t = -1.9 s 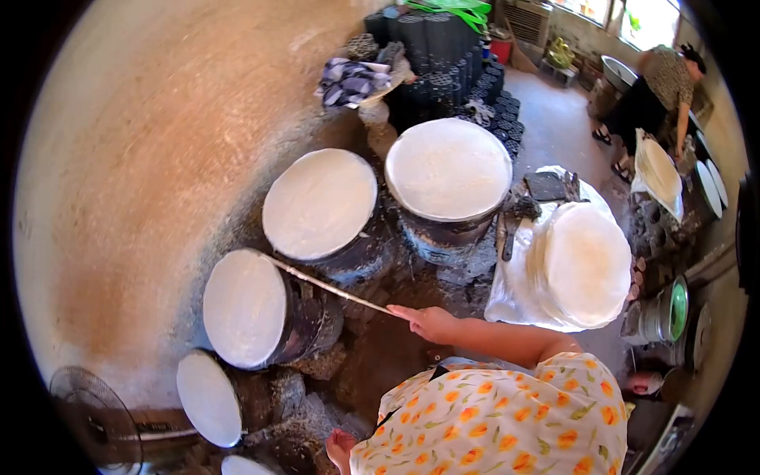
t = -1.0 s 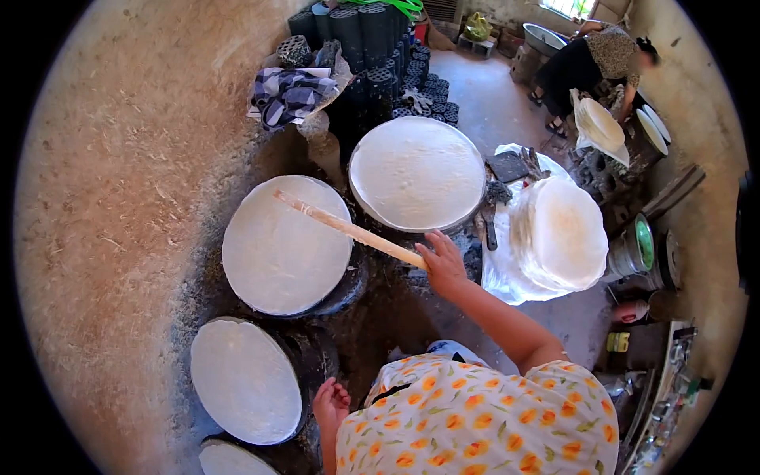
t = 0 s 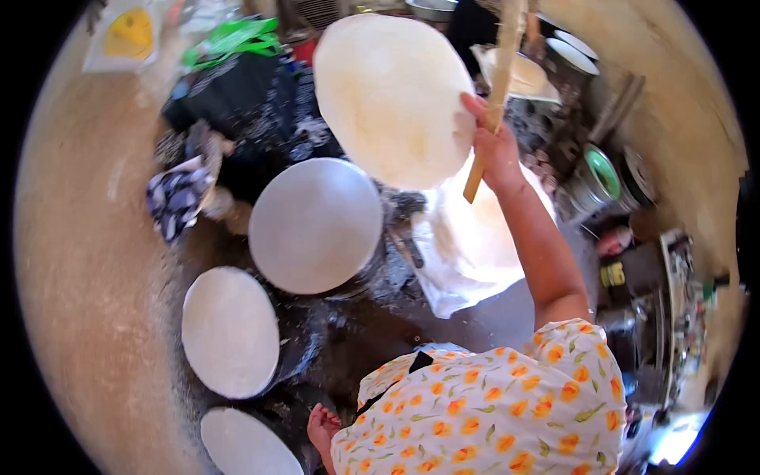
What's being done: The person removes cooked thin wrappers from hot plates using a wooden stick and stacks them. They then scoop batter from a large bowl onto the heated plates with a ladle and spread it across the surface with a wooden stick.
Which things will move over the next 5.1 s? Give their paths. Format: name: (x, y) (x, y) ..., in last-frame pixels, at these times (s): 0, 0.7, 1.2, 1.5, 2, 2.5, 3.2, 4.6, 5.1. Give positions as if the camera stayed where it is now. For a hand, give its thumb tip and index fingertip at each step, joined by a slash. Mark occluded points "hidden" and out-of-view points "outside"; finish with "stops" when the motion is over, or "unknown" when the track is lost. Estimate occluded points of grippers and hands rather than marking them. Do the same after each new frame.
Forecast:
long flat wooden stick: (499, 89) (569, 170) (286, 287) (245, 316) (305, 389) outside outside outside (302, 394)
thin round white wrapper: (395, 101) (498, 213) stops
left hand: (316, 410)/(318, 404) (330, 383)/(332, 378) (385, 463)/(385, 460) outside outside outside outside outside outside
right hand: (476, 135)/(464, 100) (556, 242)/(556, 234) (351, 285)/(325, 282) (275, 317)/(264, 312) (337, 379)/(311, 389) outside outside outside (403, 383)/(373, 394)

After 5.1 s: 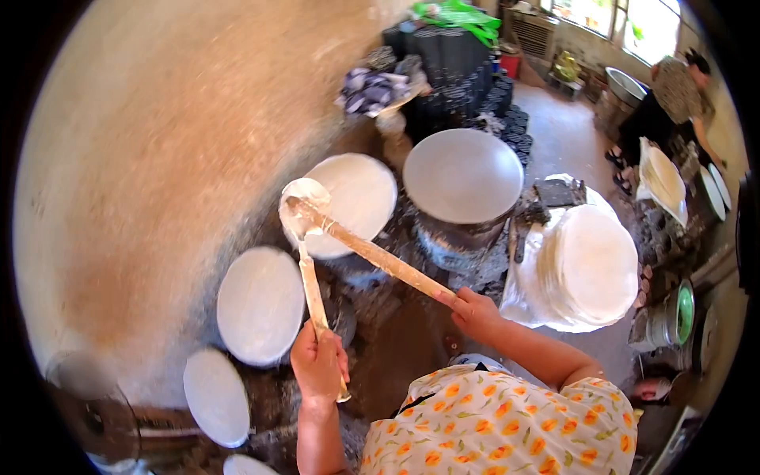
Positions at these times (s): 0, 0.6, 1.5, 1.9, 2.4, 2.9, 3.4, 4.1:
long flat wooden stick: (380, 258) (507, 185) (514, 206) (493, 164) (487, 173) (490, 172) (458, 170) (469, 159)
metal ladle with wooden handle: (312, 291) (470, 141) (450, 82) (431, 100) (404, 114) (397, 118) (396, 120) (386, 115)
left hand: (329, 335)/(335, 344) (460, 183)/(461, 186) (438, 125)/(440, 115) (412, 141)/(424, 142) (394, 162)/(400, 163) (389, 164)/(394, 167) (390, 166)/(394, 168) (374, 162)/(385, 160)
right hand: (457, 313)/(435, 296) (512, 269)/(515, 236) (509, 278)/(513, 255) (496, 206)/(497, 185) (483, 220)/(489, 199) (490, 217)/(490, 195) (483, 215)/(475, 194) (490, 196)/(481, 176)

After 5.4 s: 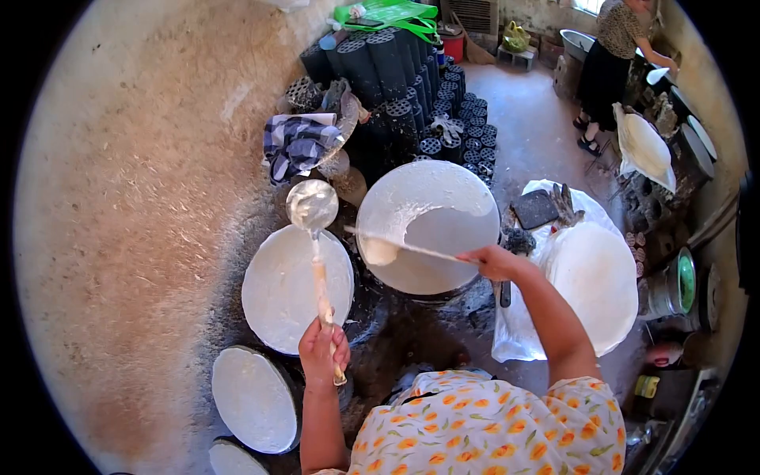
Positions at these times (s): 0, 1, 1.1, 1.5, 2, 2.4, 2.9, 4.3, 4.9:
long flat wooden stick: (416, 249) (410, 296) (439, 308) (401, 304) (481, 283) (484, 281) (491, 241) (426, 270) (444, 286)
metal ladle with wooden handle: (321, 279) (298, 323) (292, 327) (286, 336) (303, 324) (316, 315) (332, 302) (355, 316) (363, 296)
left hand: (329, 326)/(334, 311) (302, 363)/(313, 350) (294, 366)/(304, 354) (287, 374)/(298, 364) (304, 364)/(308, 370) unknown
right hand: (480, 268)/(459, 259) (457, 351)/(440, 334) (480, 367)/(464, 347) (428, 363)/(417, 342) (483, 352)/(482, 331) (504, 345)/(497, 326) (508, 301)/(502, 283) (460, 327)/(447, 304) (491, 337)/(478, 316)

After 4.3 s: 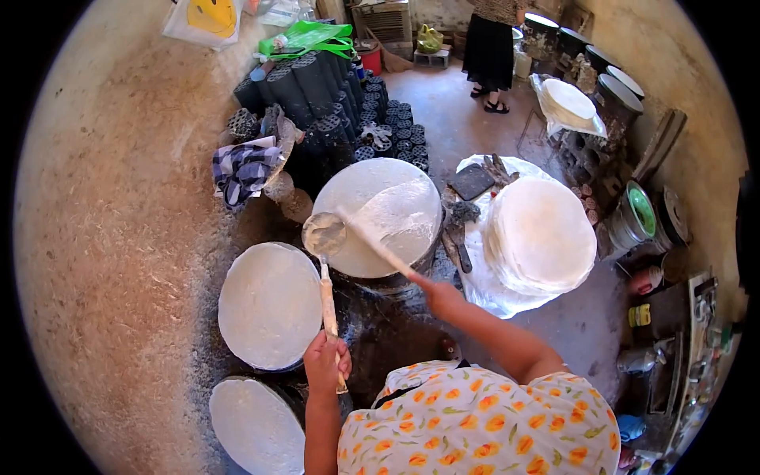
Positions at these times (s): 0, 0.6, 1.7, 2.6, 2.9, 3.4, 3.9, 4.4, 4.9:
long flat wooden stick: (384, 252) (404, 261) (398, 288) (435, 265) (451, 230) (346, 306) (289, 426) (273, 438) (303, 393)
metal ladle with wooden handle: (329, 300) (335, 280) (305, 322) (326, 288) (270, 306) outside hidden hidden hidden
left hand: (332, 338)/(338, 331) (338, 308)/(340, 316) (318, 351)/(334, 338) (310, 333)/(327, 321) (261, 373)/(275, 355) outside unknown
right hand: (430, 296)/(411, 277) (462, 295)/(443, 279) (458, 327)/(441, 308) (473, 311)/(460, 292) (476, 284)/(467, 259) (407, 321)/(381, 310) (342, 416)/(311, 417) (320, 430)/(297, 431) (386, 390)/(354, 387)

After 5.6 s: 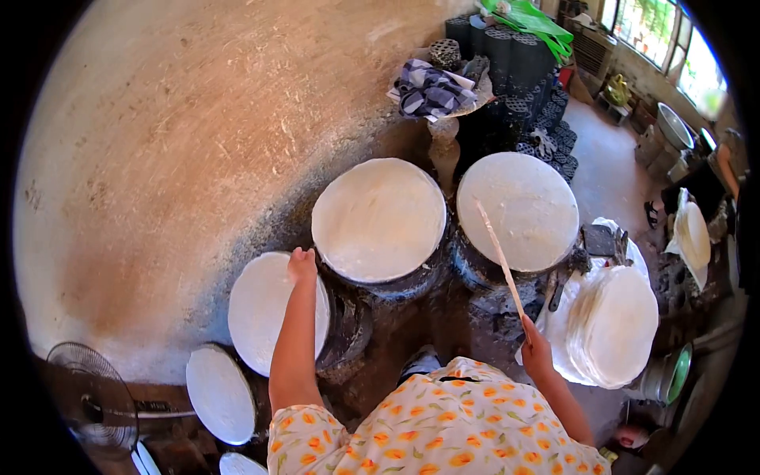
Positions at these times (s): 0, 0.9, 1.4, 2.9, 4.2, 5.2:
long flat wooden stick: (503, 265) (548, 303) (621, 385) (395, 321) (259, 461) outside
thin round white wrapper: (379, 220) (425, 165) (676, 215) (621, 325) stops
left hand: (308, 250)/(299, 248) (377, 176)/(381, 167) (657, 248)/(653, 247) (384, 465)/(381, 460) outside outside
right hand: (528, 343)/(525, 317) (540, 363)/(547, 342) (567, 434)/(586, 422) (471, 362)/(450, 349) (312, 459)/(290, 461) outside

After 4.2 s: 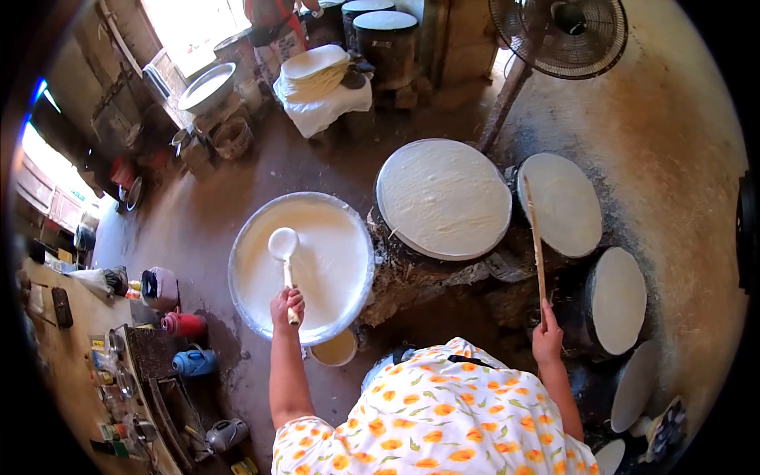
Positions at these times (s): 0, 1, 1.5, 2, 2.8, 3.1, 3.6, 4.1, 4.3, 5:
long flat wooden stick: (538, 252) (474, 258) (443, 300) (571, 278) (624, 431) (612, 436) (617, 433) (631, 419) (640, 409) (644, 385)
metal ladle with wooden handle: (289, 277) (269, 366) (301, 306) (625, 253) (663, 415) (656, 407) (686, 392) (687, 383) (686, 375) (690, 361)
left hand: (286, 286)/(291, 286) (257, 366)/(269, 361) (282, 318)/(291, 316) (533, 257)/(529, 266) (639, 407)/(638, 410) (633, 393)/(641, 392) (668, 375)/(675, 375) (663, 373)/(663, 375) (660, 368)/(660, 370) (661, 356)/(663, 358)
right hand: (542, 326)/(545, 301) (512, 323)/(505, 302) (498, 344)/(479, 330) (560, 364)/(571, 341) (583, 456)/(601, 449) (577, 454)/(592, 449) (584, 451)/(597, 448) (606, 432)/(618, 427) (616, 424)/(627, 419) (621, 408)/(632, 398)

